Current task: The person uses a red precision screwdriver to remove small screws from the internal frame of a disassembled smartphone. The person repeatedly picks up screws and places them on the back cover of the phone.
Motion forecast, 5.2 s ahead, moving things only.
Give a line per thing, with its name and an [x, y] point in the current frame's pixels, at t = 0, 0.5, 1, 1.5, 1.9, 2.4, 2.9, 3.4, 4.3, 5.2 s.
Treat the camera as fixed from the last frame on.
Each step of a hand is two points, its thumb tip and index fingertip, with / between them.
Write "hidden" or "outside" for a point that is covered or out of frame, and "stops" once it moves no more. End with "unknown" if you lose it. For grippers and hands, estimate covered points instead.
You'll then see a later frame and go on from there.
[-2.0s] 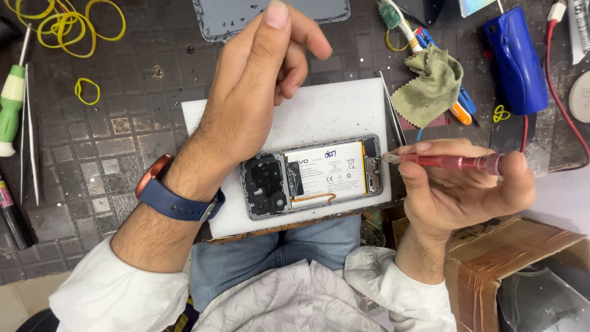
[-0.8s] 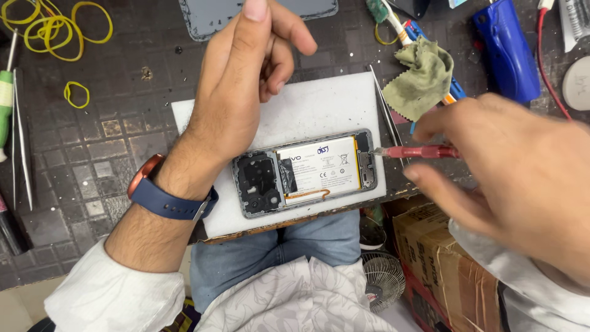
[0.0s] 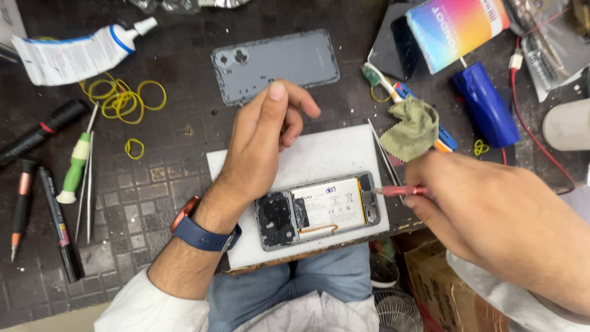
red precision screwdriver: [402, 191] [407, 192] [396, 175] [327, 58] [315, 60] [320, 52] [436, 79] [425, 169] stops
left hand: [274, 87]/[311, 116] [238, 85]/[279, 118] [172, 75]/[225, 103] [176, 74]/[228, 104] [187, 74]/[235, 105] [185, 73]/[234, 104] [186, 73]/[236, 108] [192, 71]/[240, 105] [194, 69]/[242, 104] [189, 70]/[240, 102]
right hand: [406, 205]/[420, 180] [408, 202]/[439, 188] [384, 190]/[400, 159] [307, 69]/[337, 20] [300, 73]/[319, 26] [305, 62]/[326, 21] [412, 85]/[481, 43] [399, 170]/[458, 150] stops

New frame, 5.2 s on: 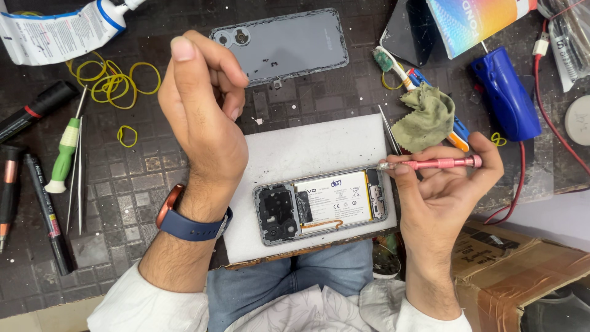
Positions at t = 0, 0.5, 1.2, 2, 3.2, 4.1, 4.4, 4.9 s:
red precision screwdriver: [431, 164] [418, 189] [387, 174] [402, 165] [401, 174] [357, 10] [332, 26] [344, 22]
left hand: [177, 51]/[235, 89] [179, 51]/[236, 89] [184, 49]/[240, 87] [203, 56]/[254, 96] [208, 55]/[253, 93] [177, 37]/[217, 74] [225, 45]/[222, 58] [240, 79]/[233, 74]
right hand: [403, 165]/[469, 142] [389, 175]/[445, 181] [389, 186]/[398, 172] [398, 176]/[426, 159] [393, 181]/[427, 177] [329, 29]/outside [313, 41]/outside [322, 34]/outside

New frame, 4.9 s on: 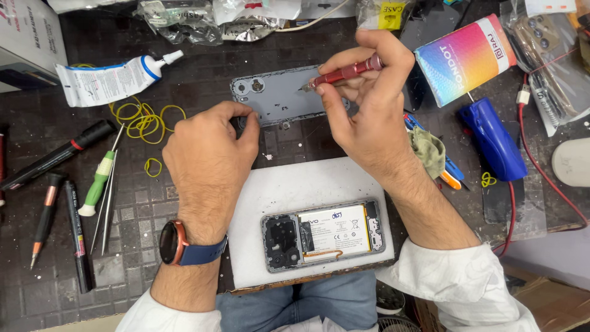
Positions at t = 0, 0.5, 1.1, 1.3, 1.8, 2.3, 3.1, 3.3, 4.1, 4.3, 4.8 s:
red precision screwdriver: [343, 74] [356, 69] [372, 63] [362, 69] [369, 84] [377, 82] [362, 112] [361, 114] [342, 145] [345, 141] [454, 104]
left hand: [255, 119]/[249, 115] [251, 112]/[241, 112] [256, 101]/[268, 119] [269, 103]/[284, 121] [276, 106]/[289, 135] [280, 108]/[303, 133] [283, 111]/[301, 140] [282, 112]/[301, 138] [286, 112]/[304, 139] [286, 112]/[303, 140] [255, 103]/[300, 124]
right hand: [325, 82]/[363, 43] [336, 77]/[381, 36] [345, 75]/[410, 14] [334, 87]/[398, 23] [334, 101]/[413, 36] [338, 97]/[431, 29] [318, 115]/[393, 67] [317, 119]/[389, 78] [307, 141]/[364, 147] [310, 135]/[373, 129] [394, 107]/[450, 84]

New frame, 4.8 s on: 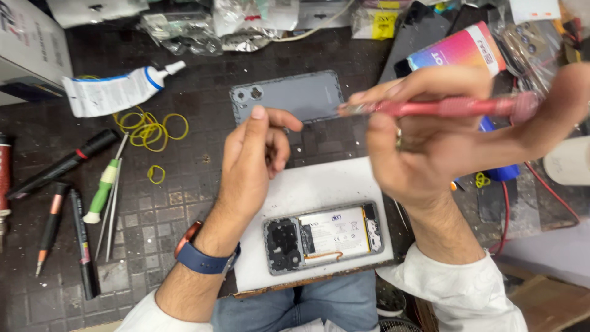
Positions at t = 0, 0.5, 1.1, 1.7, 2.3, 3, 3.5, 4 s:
red precision screwdriver: [442, 107] [458, 213] [428, 212] [417, 210] [409, 197] [405, 198] [414, 194] [404, 204]
right hand: [386, 111]/[437, 87] [417, 209]/[534, 209] [393, 207]/[472, 198] [396, 205]/[410, 187] [403, 206]/[427, 182] [422, 207]/[443, 189] [394, 197]/[438, 183] [408, 205]/[440, 186]

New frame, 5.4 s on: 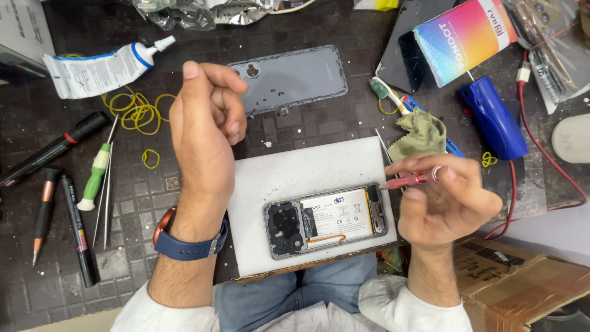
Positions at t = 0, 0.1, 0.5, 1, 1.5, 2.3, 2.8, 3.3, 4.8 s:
red precision screwdriver: [410, 180] [410, 175] [403, 180] [398, 191] [401, 194] [408, 194] [414, 182] [402, 182] [427, 55]
opened smartphone with exposed battery: [325, 221] [325, 221] [325, 221] [317, 232] stops
white foam pad: [311, 207] [311, 207] [311, 207] [300, 219] [303, 219] stops
left hand: [187, 68]/[239, 91] [179, 65]/[232, 87] [155, 59]/[212, 81] [141, 60]/[199, 78] [295, 186]/[271, 166] [295, 185]/[286, 168] [295, 184]/[289, 165] [296, 184]/[287, 166] [300, 175]/[284, 167]
right hand: [411, 177]/[454, 169] [407, 175]/[444, 165] [396, 184]/[425, 177] [383, 188]/[420, 189] [385, 189]/[424, 192] [405, 197]/[444, 194] [413, 185]/[454, 172] [406, 185]/[430, 170] [398, 74]/[467, 22]

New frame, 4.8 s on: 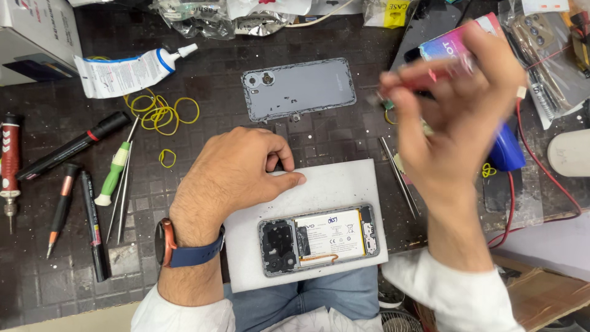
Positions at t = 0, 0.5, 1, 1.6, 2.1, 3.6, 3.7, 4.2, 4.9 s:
red precision screwdriver: [426, 78] [370, 79] [369, 83] [370, 82] [356, 110] [404, 127] [410, 118] [443, 78] [442, 69]
grey phone back cover: [299, 89] [299, 89] [299, 89] [295, 91] [298, 93] [300, 124] stops
green cleaning cloth: [430, 148] [430, 148] [430, 148] [430, 148] [430, 148] [422, 168] [427, 163] hidden hidden
toothbrush with green bristles: hidden hidden hidden hidden hidden [391, 103] [390, 101] [413, 70] [406, 63]
left hand: [298, 184]/[283, 175] [302, 146]/[283, 142] [268, 111]/[257, 107] [269, 116]/[261, 116] [255, 121]/[270, 101] [264, 155]/[261, 155] [264, 154]/[261, 154] [264, 145]/[264, 145] [266, 148]/[260, 150]
right hand: [397, 93]/[466, 51] [360, 85]/[397, 53] [360, 85]/[396, 53] [360, 84]/[392, 52] [355, 122]/[341, 78] [386, 168]/[404, 163] [389, 158]/[403, 153] [411, 87]/[423, 92] [412, 66]/[423, 75]

